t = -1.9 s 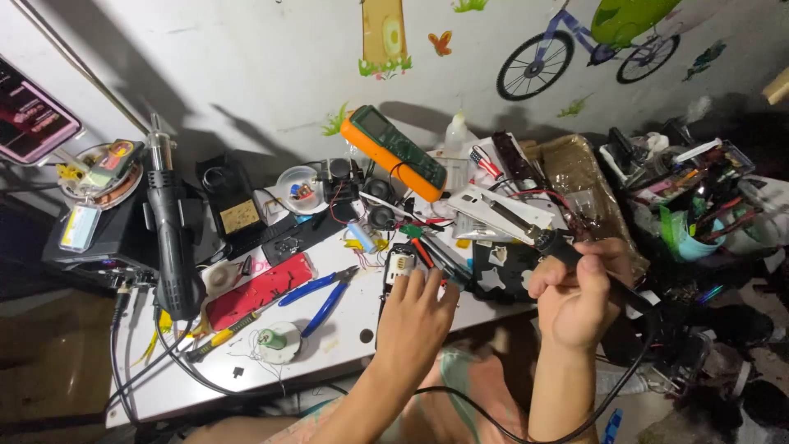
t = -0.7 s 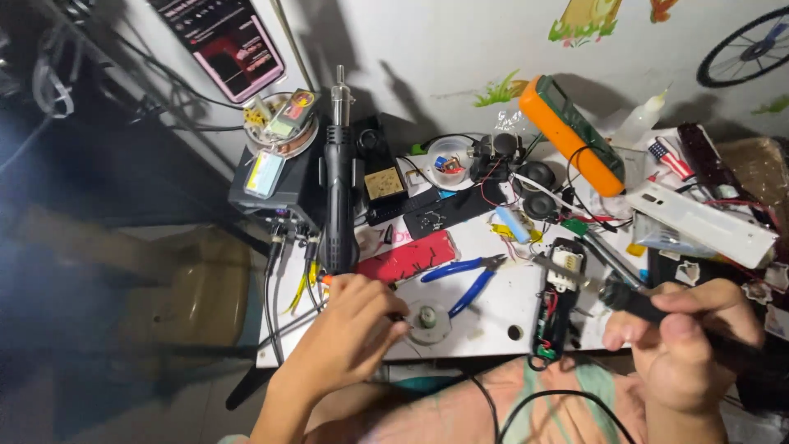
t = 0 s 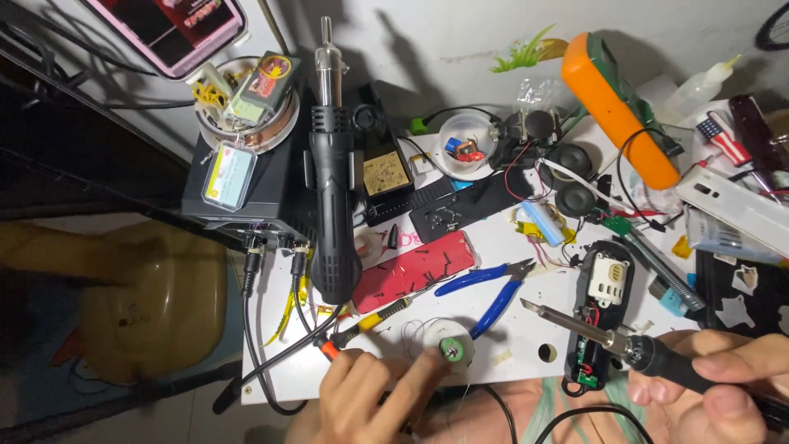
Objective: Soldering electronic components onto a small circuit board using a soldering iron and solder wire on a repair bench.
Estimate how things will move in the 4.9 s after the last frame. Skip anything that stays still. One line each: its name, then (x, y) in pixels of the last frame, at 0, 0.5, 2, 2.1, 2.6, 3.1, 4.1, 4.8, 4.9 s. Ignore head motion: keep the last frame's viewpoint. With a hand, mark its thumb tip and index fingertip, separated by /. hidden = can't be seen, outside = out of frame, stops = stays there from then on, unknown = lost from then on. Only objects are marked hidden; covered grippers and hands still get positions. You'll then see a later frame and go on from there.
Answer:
black soldering iron: (648, 356) (635, 363) (602, 337) (601, 337) (603, 340) (613, 343) (620, 346) (555, 371) (551, 372)
thin orange-handled tool: (330, 352) (336, 354) (431, 382) (430, 380) (432, 386) (438, 394) hidden hidden hidden
left hand: (443, 370)/(437, 353) (438, 372)/(443, 352) (440, 385)/(423, 345) (438, 383)/(428, 348) (458, 372)/(425, 353) (451, 370)/(433, 360) (444, 385)/(442, 368) (453, 396)/(449, 361) (454, 398)/(450, 362)
right hand: (724, 387)/(688, 372) (708, 398)/(700, 376) (664, 375)/(657, 352) (657, 369)/(656, 351) (665, 363)/(654, 347) (677, 368)/(672, 344) (690, 373)/(670, 343) (594, 388)/(594, 383) (593, 399)/(591, 385)

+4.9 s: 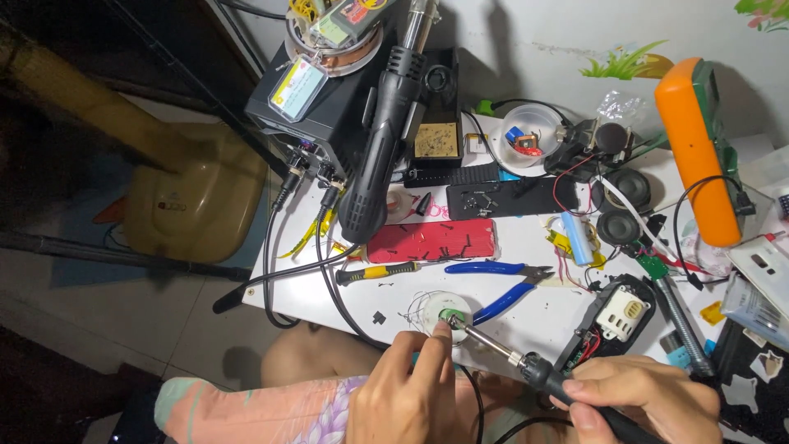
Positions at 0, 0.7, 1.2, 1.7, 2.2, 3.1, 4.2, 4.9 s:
black soldering iron: (542, 374) (534, 391) (530, 403) (527, 402) (534, 389) (544, 388) (537, 391) (546, 397)
right hand: (576, 410)/(579, 397) (555, 425)/(564, 418) (543, 438)/(564, 425) (540, 437)/(555, 423) (558, 434)/(557, 421) (567, 427)/(575, 420) outside/(565, 430) (560, 434)/(578, 431)

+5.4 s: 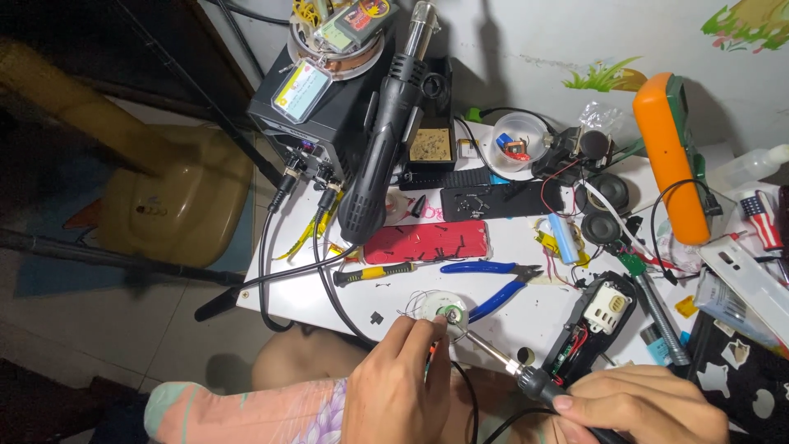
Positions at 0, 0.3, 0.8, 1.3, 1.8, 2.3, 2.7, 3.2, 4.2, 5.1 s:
black soldering iron: (536, 384) (535, 370) (528, 368) (527, 380) (533, 387) (533, 377) (548, 383) (539, 377) stops
right hand: (554, 419)/(568, 414) (558, 412)/(567, 399) (554, 414)/(555, 394) (548, 418)/(562, 412) (548, 421)/(560, 418) (556, 413)/(564, 407) (571, 415)/(588, 410) (566, 406)/(575, 402) (570, 406)/(576, 399) (574, 399)/(582, 390)

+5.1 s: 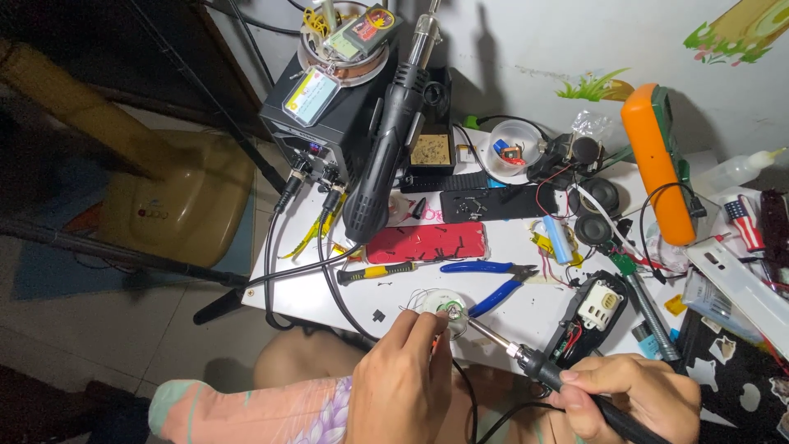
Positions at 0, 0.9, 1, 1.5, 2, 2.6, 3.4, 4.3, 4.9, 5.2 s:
black soldering iron: (538, 365) (515, 380) (515, 381) (515, 384) (518, 385) (525, 375) (537, 363) (537, 356) (537, 347) (538, 343)
left hand: (443, 345)/(444, 330) (442, 343)/(443, 326) (441, 343)/(442, 326) (443, 343)/(444, 325) (446, 342)/(444, 326) (443, 346)/(444, 326) (436, 337)/(435, 345) (432, 336)/(433, 340) (473, 348)/(440, 325) (451, 360)/(440, 327)
right hand: (567, 390)/(575, 381) (536, 426)/(534, 412) (536, 424)/(534, 414) (536, 440)/(531, 416) (540, 442)/(534, 417) (556, 436)/(543, 410) (577, 411)/(561, 394) (575, 404)/(567, 390) (583, 388)/(581, 375) (587, 377)/(581, 368)

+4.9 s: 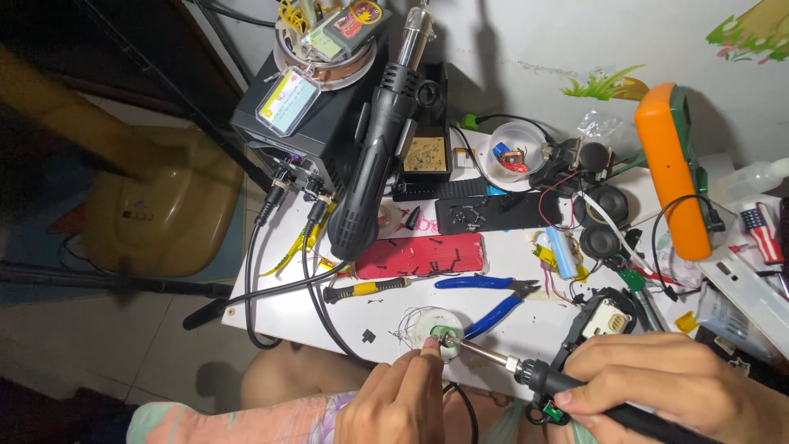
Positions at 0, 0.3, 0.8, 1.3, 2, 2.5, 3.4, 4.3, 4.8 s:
left hand: (470, 372)/(435, 348) (448, 382)/(435, 347) (466, 380)/(436, 345) (432, 375)/(436, 353) (430, 377)/(438, 350) (432, 373)/(434, 349) stops
right hand: (587, 422)/(586, 411) (592, 411)/(585, 403) (591, 422)/(581, 409) (586, 412)/(579, 396) (592, 434)/(581, 418) (579, 429)/(573, 415) (571, 423)/(566, 409) (574, 414)/(576, 413) (580, 414)/(587, 427)

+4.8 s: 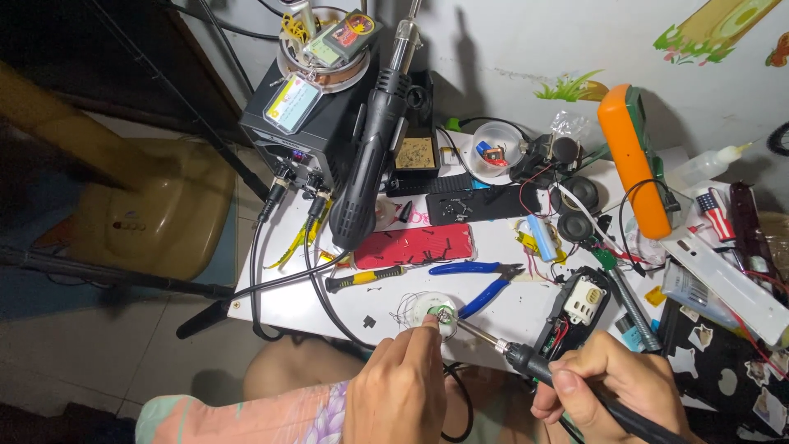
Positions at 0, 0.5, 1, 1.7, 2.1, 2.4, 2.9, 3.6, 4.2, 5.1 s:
black soldering iron: (523, 359) (521, 356) (508, 373) (503, 378) (500, 377) (504, 376) (519, 367) (513, 371) stops
left hand: (431, 353)/(430, 328) (432, 348)/(431, 334) (432, 347)/(431, 346) (432, 354)/(431, 324) (431, 352)/(430, 327) (429, 347)/(430, 329) (429, 349)/(429, 324) stops
right hand: (562, 377)/(569, 389) (563, 366)/(571, 388) (539, 408)/(546, 406) (532, 420)/(547, 416) (519, 409)/(535, 420) (530, 393)/(542, 431) (555, 391)/(565, 423) (546, 392)/(555, 415) (540, 401)/(548, 410) (543, 406)/(553, 414)

